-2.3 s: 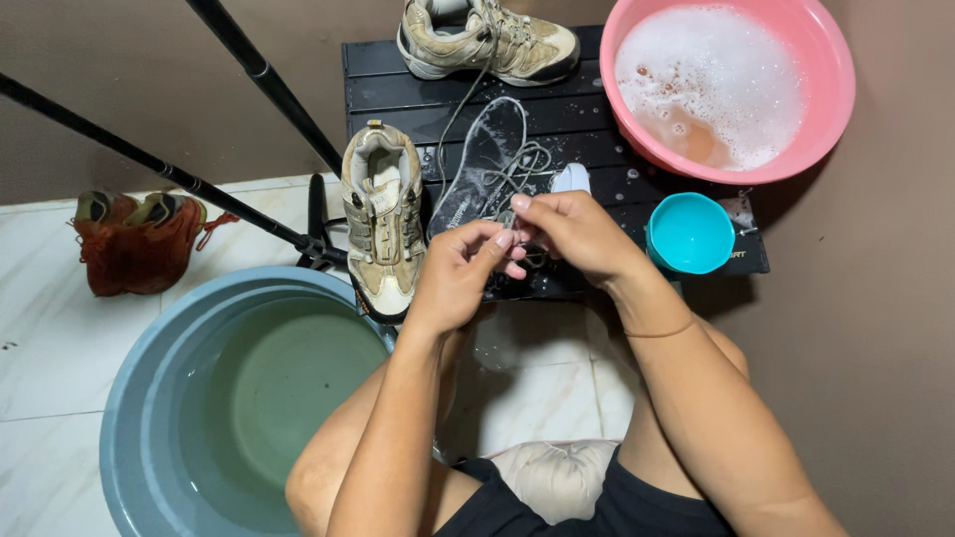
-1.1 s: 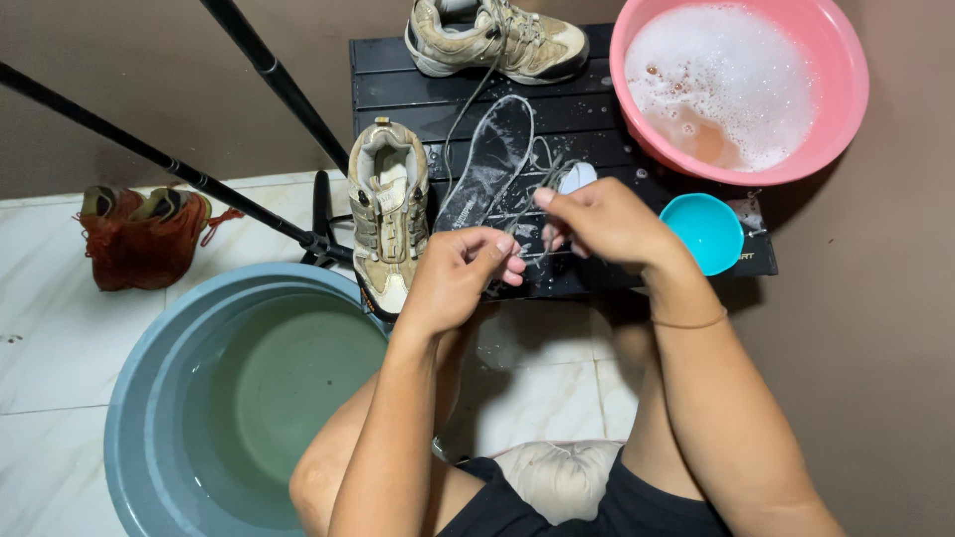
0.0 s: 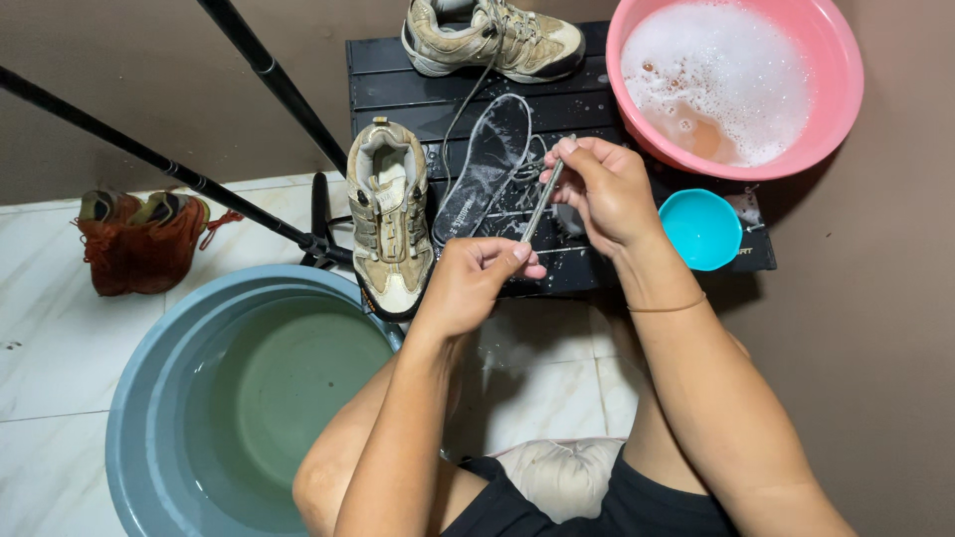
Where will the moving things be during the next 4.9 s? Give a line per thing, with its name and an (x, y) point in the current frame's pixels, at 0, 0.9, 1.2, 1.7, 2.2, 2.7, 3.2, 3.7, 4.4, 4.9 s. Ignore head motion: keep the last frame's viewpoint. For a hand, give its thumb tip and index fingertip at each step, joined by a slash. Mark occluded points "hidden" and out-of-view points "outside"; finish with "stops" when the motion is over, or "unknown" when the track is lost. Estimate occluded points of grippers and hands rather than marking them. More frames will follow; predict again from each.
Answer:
grey shoelace: (545, 198) (518, 200) (494, 171) (512, 212) (509, 219) (515, 218) (508, 214) (438, 236) (523, 251) (522, 270)
left hand: (525, 247)/(539, 254) (464, 226)/(482, 237) (344, 198)/(367, 201) (493, 223)/(509, 224) (494, 216)/(510, 231) (497, 226)/(515, 231) (487, 213)/(511, 227) (350, 196)/(370, 197) (492, 251)/(493, 269) (501, 272)/(513, 278)
right hand: (560, 142)/(554, 152) (521, 230)/(516, 228) (548, 182)/(545, 196) (519, 200)/(506, 197) (520, 196)/(512, 187) (526, 194)/(525, 188) (529, 188)/(531, 194) (513, 255)/(503, 264) (559, 234)/(545, 227) (541, 259)/(522, 232)

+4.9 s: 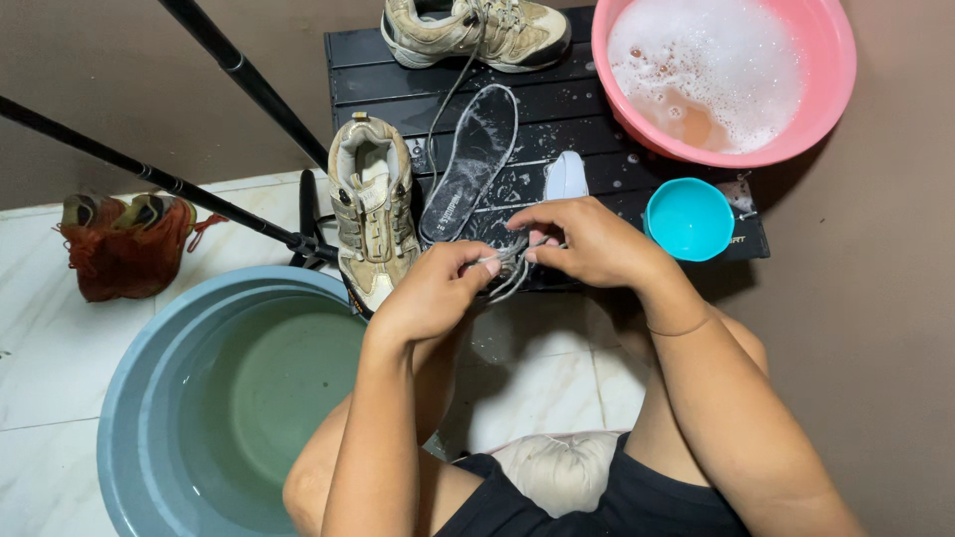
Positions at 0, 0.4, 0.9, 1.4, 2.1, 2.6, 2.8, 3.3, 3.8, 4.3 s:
grey shoelace: (510, 265) (500, 244) (510, 217) (540, 222) (534, 200) (524, 193) (527, 208) (543, 182) (532, 199) (528, 221)
left hand: (489, 268)/(501, 273) (469, 237)/(491, 232) (452, 216)/(470, 204) (489, 259)/(498, 246) (459, 213)/(469, 234) (445, 206)/(455, 224) (457, 210)/(467, 230) (452, 204)/(467, 221) (468, 220)/(479, 227) (478, 255)/(486, 239)
right hand: (529, 254)/(509, 227) (529, 246)/(529, 240) (576, 202)/(565, 180) (600, 173)/(604, 158) (628, 143)/(633, 137) (615, 147)/(618, 111) (595, 161)/(602, 145) (691, 132)/(698, 88) (610, 158)/(616, 141) (573, 183)/(570, 164)

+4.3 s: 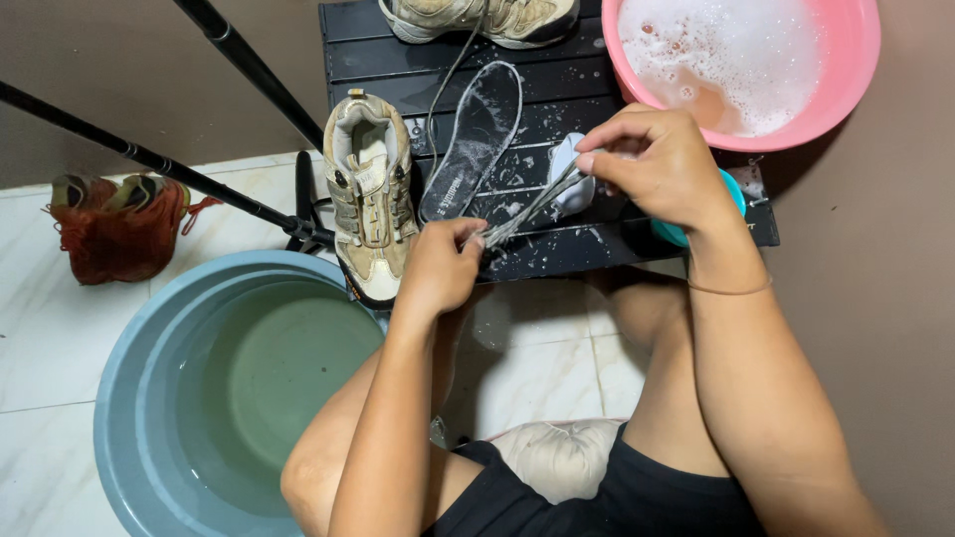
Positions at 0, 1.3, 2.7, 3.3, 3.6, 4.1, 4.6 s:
grey shoelace: (533, 206) (516, 188) (529, 182) (521, 214) (531, 208) stops
small white scrub brush: (570, 173) (575, 151) (536, 212) (545, 205) (559, 189) (554, 188) (561, 194)
left hand: (480, 240)/(488, 224) (504, 242)/(504, 228) (562, 299)/(526, 247) (542, 311)/(526, 237) (542, 313)/(526, 237) (545, 307)/(527, 237) (572, 291)/(528, 236)
right hand: (581, 166)/(578, 146) (583, 155)/(574, 113) (521, 229)/(525, 203) (536, 228)/(536, 210) (546, 208)/(550, 189) (541, 209)/(545, 186) (548, 215)/(549, 196)

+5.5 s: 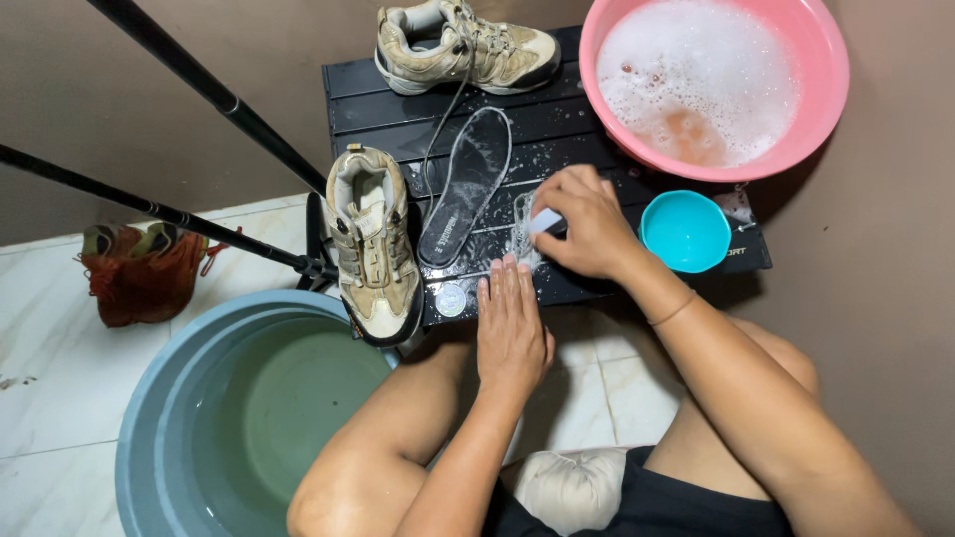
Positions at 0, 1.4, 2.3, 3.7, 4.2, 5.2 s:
grey shoelace: (522, 231) (505, 240) (532, 242) (530, 249) (525, 236) (523, 241)
small white scrub brush: (546, 221) (519, 244) (549, 218) (553, 256) (544, 242) (543, 223)
right hand: (536, 242)/(537, 221) (514, 265)/(509, 243) (538, 233)/(541, 212) (546, 277)/(544, 259) (536, 260)/(534, 242) (537, 241)/(537, 224)

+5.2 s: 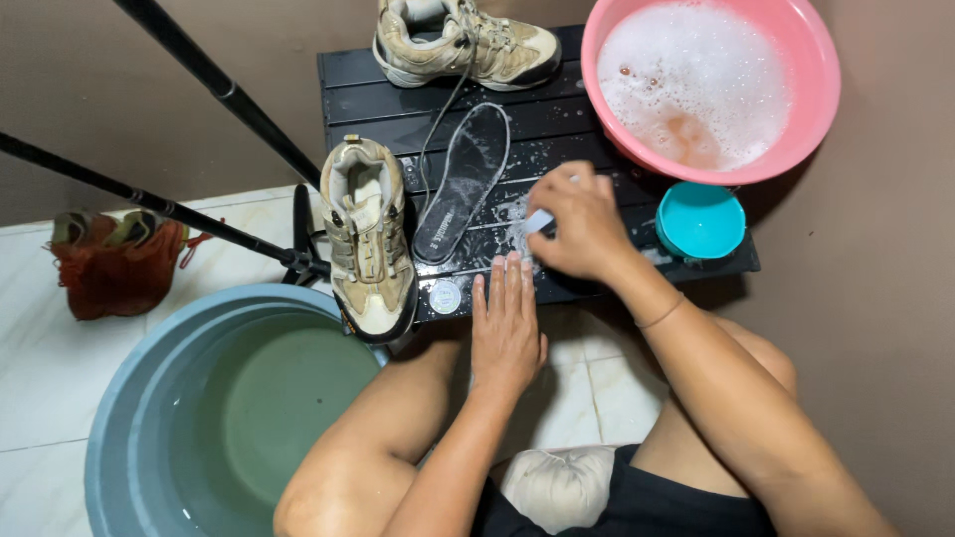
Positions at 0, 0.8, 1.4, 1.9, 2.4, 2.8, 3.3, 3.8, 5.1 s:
small white scrub brush: (539, 221) (555, 212) (546, 218) (571, 193) (550, 215) (561, 200) (562, 194) (534, 235) (550, 222)
right hand: (533, 239)/(533, 222) (543, 233)/(558, 188) (535, 238)/(531, 189) (557, 209)/(556, 169) (540, 234)/(534, 190) (548, 221)/(554, 175) (552, 215)/(552, 172) (525, 251)/(512, 213) (543, 247)/(540, 213)

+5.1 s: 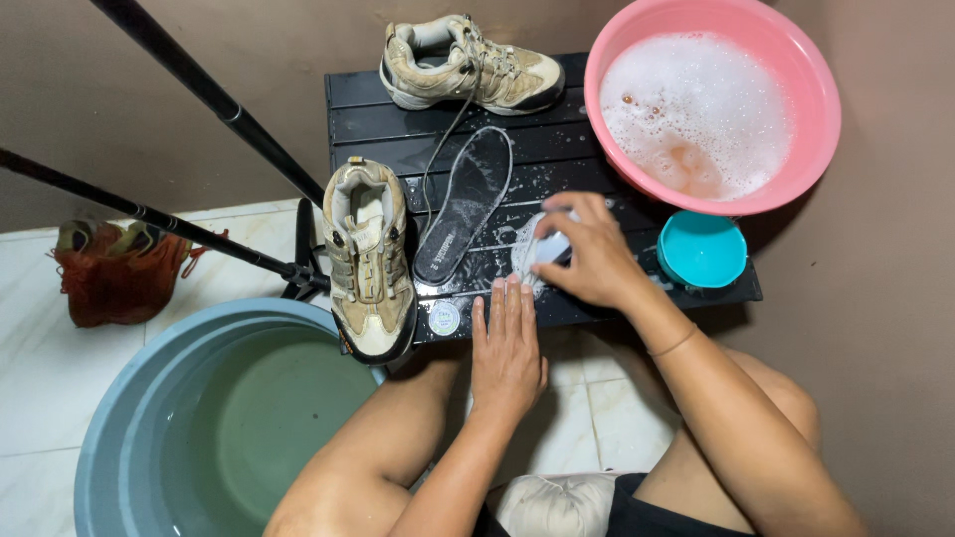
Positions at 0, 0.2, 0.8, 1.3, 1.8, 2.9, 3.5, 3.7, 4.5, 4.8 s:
grey shoelace: (524, 257) (517, 261) (518, 265) (518, 274) (530, 265) (496, 282) (537, 272) (525, 263) (536, 280) (530, 278)
small white scrub brush: (551, 246) (540, 260) (534, 247) (538, 271) (564, 217) (566, 264) (590, 244) (559, 283) (549, 245) (551, 255)
left hand: (541, 360)/(525, 288) (539, 359)/(522, 290) (541, 360)/(526, 288) (540, 361)/(524, 293) (514, 346)/(513, 293) (545, 322)/(536, 278) (528, 315)/(527, 290) (525, 313)/(528, 279) (563, 385)/(554, 310) (561, 401)/(553, 312)
right hand: (543, 271)/(540, 237) (526, 290)/(523, 250) (528, 273)/(524, 233) (524, 302)/(519, 267) (547, 232)/(557, 195) (549, 286)/(560, 257) (571, 262)/(586, 234) (545, 307)/(551, 272) (536, 265)/(542, 236) (538, 278)/(540, 241)

